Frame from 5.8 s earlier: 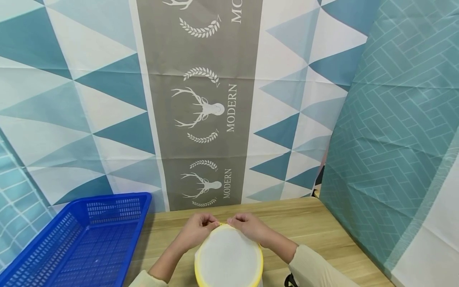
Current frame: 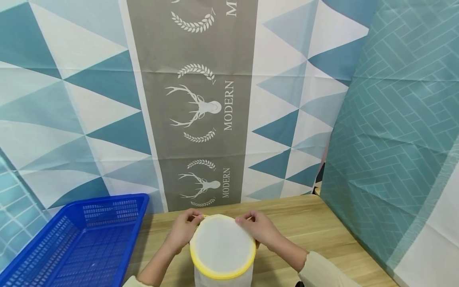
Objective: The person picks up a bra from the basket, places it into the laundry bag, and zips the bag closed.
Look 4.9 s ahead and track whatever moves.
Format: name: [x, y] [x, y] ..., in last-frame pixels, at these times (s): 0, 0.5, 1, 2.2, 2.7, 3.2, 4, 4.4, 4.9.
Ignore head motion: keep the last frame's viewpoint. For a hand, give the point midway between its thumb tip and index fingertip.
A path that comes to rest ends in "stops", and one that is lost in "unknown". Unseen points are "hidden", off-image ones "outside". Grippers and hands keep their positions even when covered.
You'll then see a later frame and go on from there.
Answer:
left hand: [199, 219] [192, 220] [192, 223] [194, 225] [194, 226] [196, 227] [198, 231] stops

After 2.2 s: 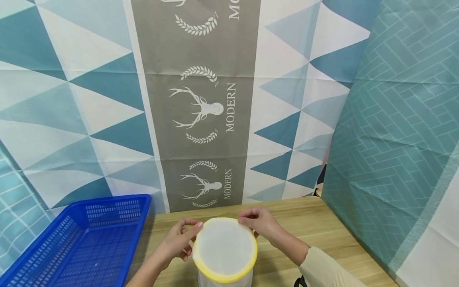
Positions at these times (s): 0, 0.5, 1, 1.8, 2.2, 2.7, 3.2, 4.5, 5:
left hand: [196, 226] [197, 226] [198, 227] [200, 231] [201, 231] [201, 231] [201, 232] [202, 237] [197, 227]
right hand: [234, 222] [235, 224] [235, 223] [235, 226] [235, 227] [235, 228] [235, 229] [240, 230] [241, 223]

